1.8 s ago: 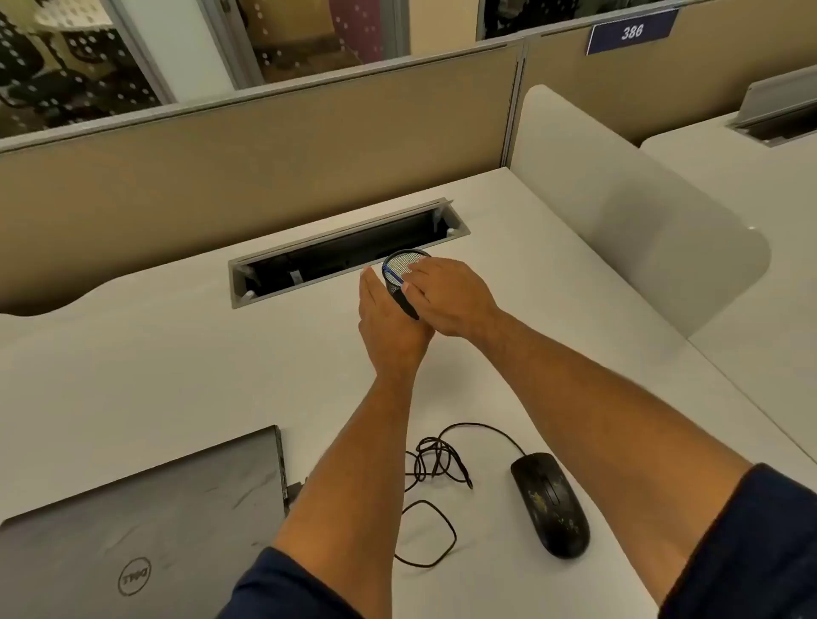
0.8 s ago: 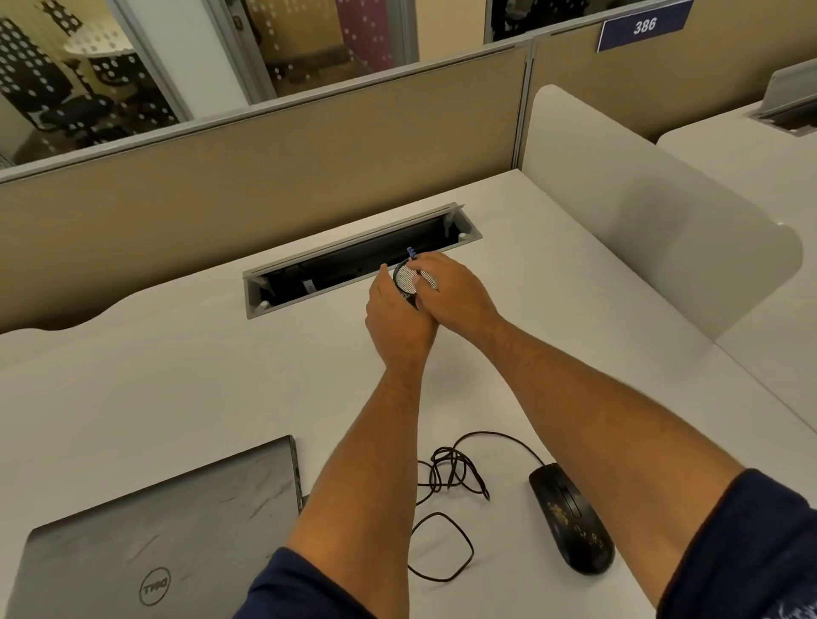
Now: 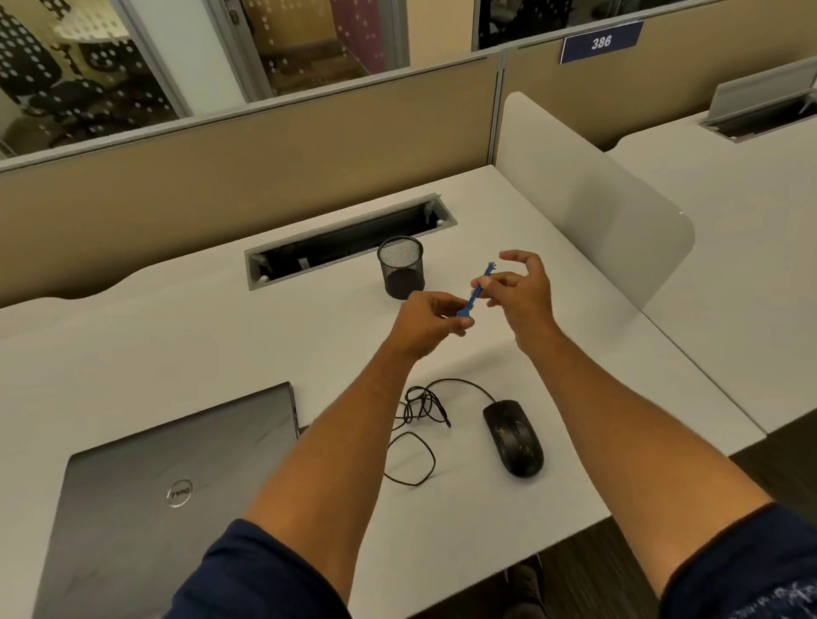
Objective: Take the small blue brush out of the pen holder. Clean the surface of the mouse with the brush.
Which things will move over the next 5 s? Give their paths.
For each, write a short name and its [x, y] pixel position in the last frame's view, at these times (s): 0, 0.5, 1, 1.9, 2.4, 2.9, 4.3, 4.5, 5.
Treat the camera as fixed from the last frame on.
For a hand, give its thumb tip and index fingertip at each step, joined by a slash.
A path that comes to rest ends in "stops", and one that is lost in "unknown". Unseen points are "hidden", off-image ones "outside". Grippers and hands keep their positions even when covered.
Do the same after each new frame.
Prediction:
small blue brush: [476, 292] [521, 358] [528, 379] [542, 395] [548, 417] [538, 413] [555, 408] [543, 425] [541, 419]
left hand: [469, 321]/[465, 308] [490, 384]/[484, 381] [515, 416]/[487, 370] [538, 454]/[495, 374] [543, 485]/[498, 387] stops
right hand: [482, 278]/[500, 258] [536, 342]/[537, 330] [548, 373]/[559, 369] [547, 395]/[548, 395] [556, 414]/[557, 417] [546, 411]/[550, 415] [558, 405]/[560, 410] [546, 422]/[550, 428] [545, 413]/[550, 419]

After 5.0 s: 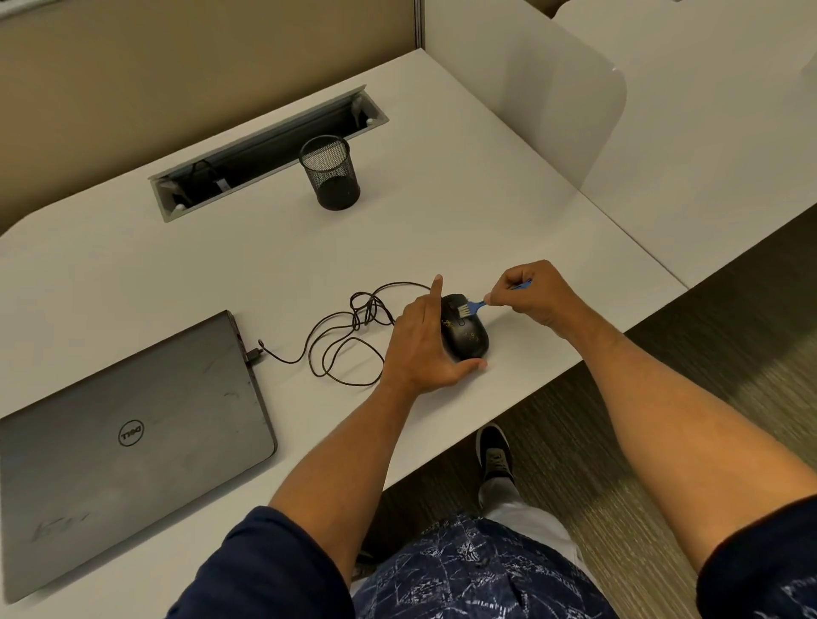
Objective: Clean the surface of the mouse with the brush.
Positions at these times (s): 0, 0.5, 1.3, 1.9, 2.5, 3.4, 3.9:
small blue brush: [484, 303] [480, 300] [493, 296] [478, 286] [478, 289] [488, 313] [495, 322]
right hand: [488, 297]/[493, 302] [485, 296]/[489, 297] [500, 293]/[503, 296] [484, 284]/[486, 286] [484, 287]/[486, 288] [494, 309]/[497, 310] [502, 314]/[504, 319]

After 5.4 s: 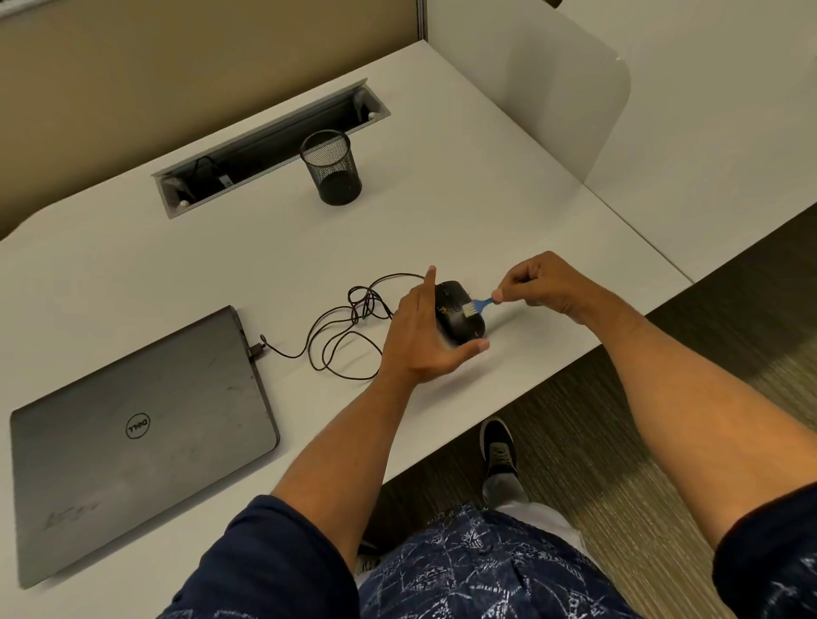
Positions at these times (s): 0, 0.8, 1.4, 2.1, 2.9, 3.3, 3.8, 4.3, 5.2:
small blue brush: [488, 301] [493, 314] [488, 322] [478, 335] [480, 289] [475, 298] [482, 276] [490, 287] [503, 304]
left hand: [486, 336]/[431, 267] [456, 308]/[425, 270] [456, 340]/[431, 274] [452, 345]/[431, 276] [474, 342]/[432, 272] [472, 343]/[430, 271] [473, 343]/[431, 271] [473, 343]/[431, 270] [477, 334]/[441, 267]
right hand: [495, 296]/[496, 298] [505, 308]/[505, 308] [495, 314]/[495, 315] [482, 328]/[486, 331] [486, 285]/[491, 288] [480, 292]/[485, 292] [489, 275]/[492, 279] [495, 281]/[497, 287] [508, 298]/[513, 298]

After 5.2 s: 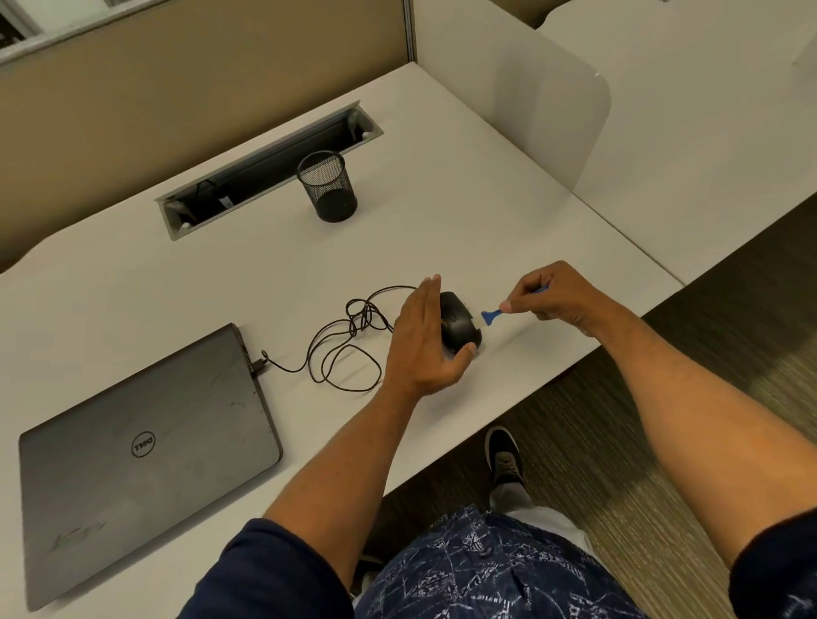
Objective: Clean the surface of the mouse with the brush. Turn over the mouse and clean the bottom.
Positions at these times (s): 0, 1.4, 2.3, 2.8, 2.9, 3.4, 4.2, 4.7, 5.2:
small blue brush: [498, 313] [401, 297] [426, 315] [416, 308] [423, 307] [417, 330] [416, 326] [452, 359] [451, 347]
left hand: [473, 343]/[436, 279] [408, 290]/[423, 290] [414, 325]/[418, 319] [404, 322]/[408, 315] [411, 318]/[415, 310] [402, 341]/[410, 332] [410, 339]/[415, 329] [438, 367]/[451, 354] [438, 357]/[446, 346]
right hand: [503, 307]/[507, 307] [457, 328]/[448, 282] [465, 351]/[449, 293] stops

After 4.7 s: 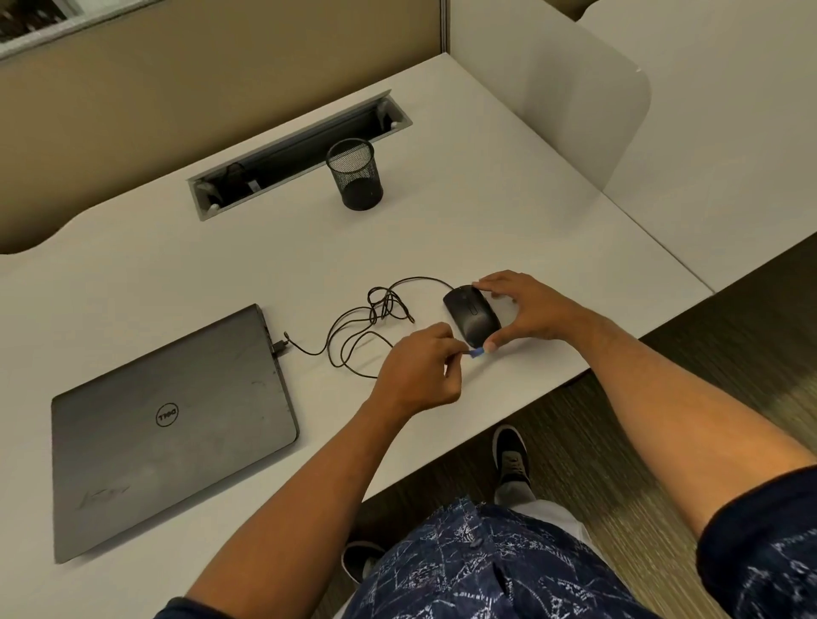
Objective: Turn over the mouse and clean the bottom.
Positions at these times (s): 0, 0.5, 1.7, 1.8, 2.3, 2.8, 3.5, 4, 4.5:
small blue brush: [472, 351] [472, 339] [480, 335] [484, 348] [455, 312] [434, 251] [452, 263] [474, 277] [471, 256]
left hand: [458, 359]/[471, 347] [458, 348]/[467, 338] [465, 363]/[476, 335] [465, 369]/[479, 344] [436, 320]/[449, 313] [434, 272]/[431, 268] [465, 290]/[436, 276] [493, 333]/[437, 283] [492, 333]/[438, 284]
right hand: [485, 348]/[475, 283] [486, 349]/[475, 283] [522, 323]/[473, 288] [521, 324]/[473, 288] [503, 294]/[485, 271] [448, 278]/[446, 265] [474, 260]/[470, 258] [472, 258]/[478, 262] [471, 238]/[477, 245]

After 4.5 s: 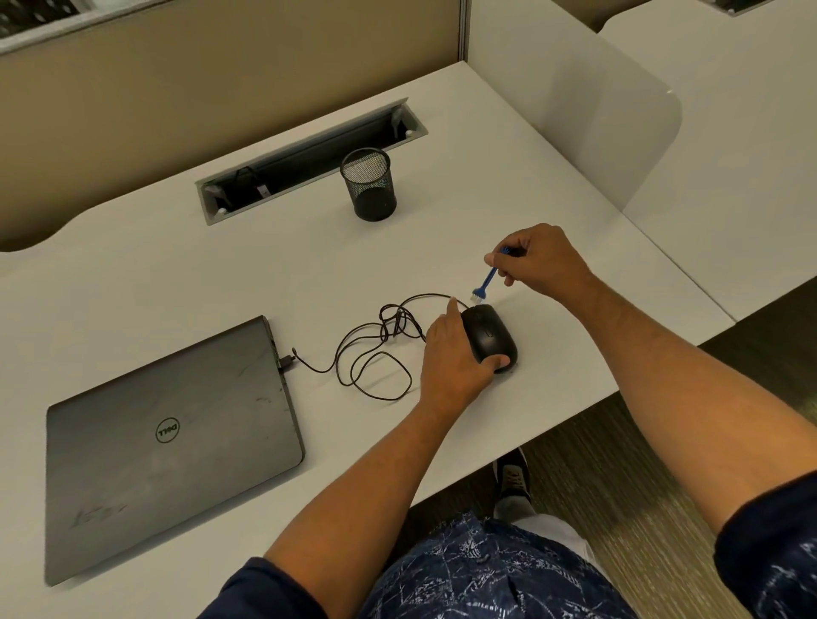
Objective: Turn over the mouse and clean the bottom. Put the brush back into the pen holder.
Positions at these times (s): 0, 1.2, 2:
small blue brush: [489, 277] [381, 154] [390, 168]
left hand: [509, 358]/[453, 303] [390, 227]/[363, 173] [406, 227]/[368, 174]
right hand: [489, 258]/[495, 265] [394, 136]/[392, 138] [392, 170]/[379, 141]

